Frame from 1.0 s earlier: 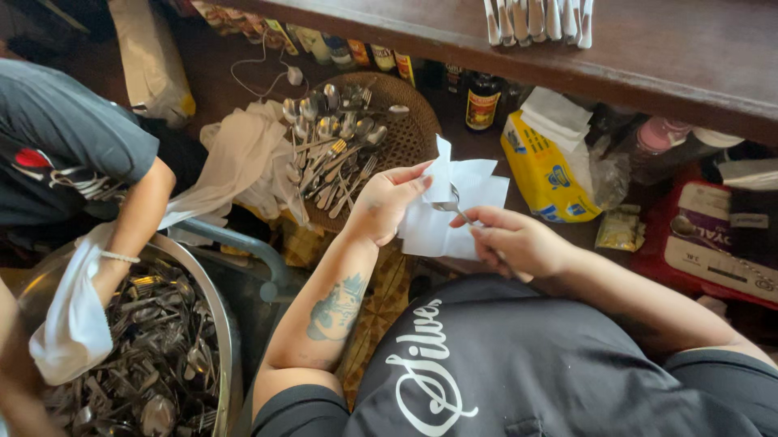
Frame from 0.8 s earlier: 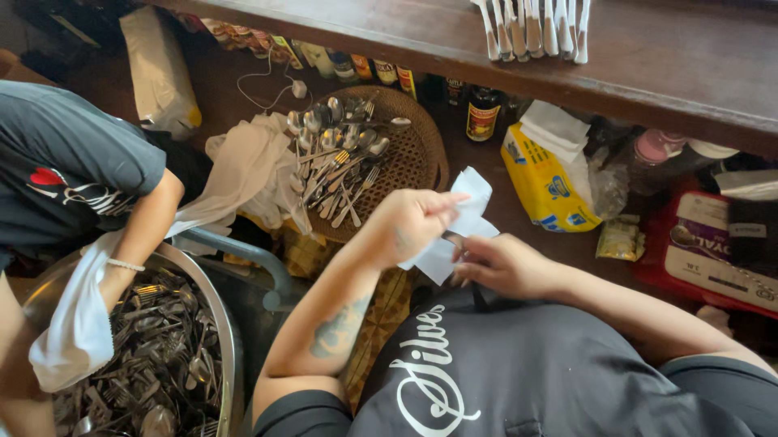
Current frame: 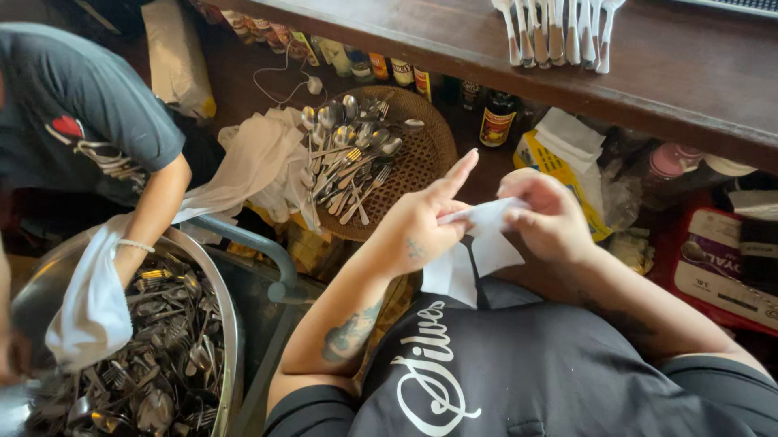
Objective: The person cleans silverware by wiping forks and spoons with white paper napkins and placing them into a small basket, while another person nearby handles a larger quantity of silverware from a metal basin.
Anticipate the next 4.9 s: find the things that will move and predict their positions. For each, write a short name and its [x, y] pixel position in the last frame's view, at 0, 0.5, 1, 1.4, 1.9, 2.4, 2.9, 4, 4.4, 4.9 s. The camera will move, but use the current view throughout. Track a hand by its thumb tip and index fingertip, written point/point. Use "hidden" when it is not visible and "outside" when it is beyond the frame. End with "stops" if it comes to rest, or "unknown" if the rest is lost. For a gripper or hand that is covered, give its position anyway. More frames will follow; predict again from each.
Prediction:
metal fork: [472, 263] [458, 262] [463, 267] [465, 259] [469, 269] [468, 264] [460, 260] [450, 216] [449, 216] [445, 223]
white paper napkin: [474, 243] [436, 251] [446, 261] [443, 244] [467, 239] [460, 237] [443, 233] [411, 194] [412, 200] [412, 202]
left hand: [467, 225]/[468, 150] [443, 231]/[440, 151] [457, 231]/[457, 159] [407, 214]/[464, 196] [466, 227]/[470, 229] [452, 217]/[461, 220] [441, 212]/[453, 209] [412, 193]/[418, 179] [413, 204]/[423, 180] [429, 211]/[433, 202]
right hand: [497, 224]/[500, 207] [475, 246]/[446, 220] [461, 226]/[466, 211] [465, 212]/[471, 205] [466, 216]/[475, 201] [463, 218]/[463, 208] [450, 228]/[458, 226] [461, 227]/[466, 244] [467, 221]/[470, 236] [466, 235]/[471, 254]

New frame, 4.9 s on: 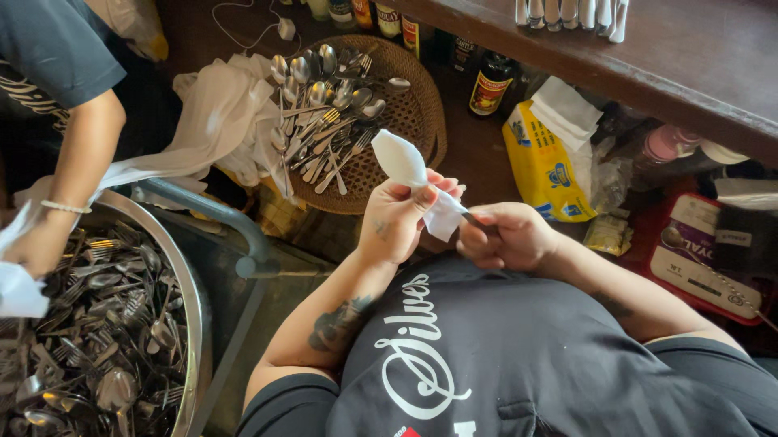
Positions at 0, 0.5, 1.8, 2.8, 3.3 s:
metal fork: [447, 203] [438, 187] [445, 191] [411, 244] [505, 272]
white paper napkin: [413, 178] [403, 162] [402, 159] [358, 239] [447, 245]
left hand: [431, 189]/[436, 180] [423, 176]/[433, 175] [436, 176]/[447, 179] [403, 245]/[409, 242] [493, 267]/[501, 267]
right hand: [470, 216]/[473, 236] [458, 210]/[461, 217] [467, 211]/[468, 223] [445, 251]/[442, 259] [546, 282]/[532, 307]

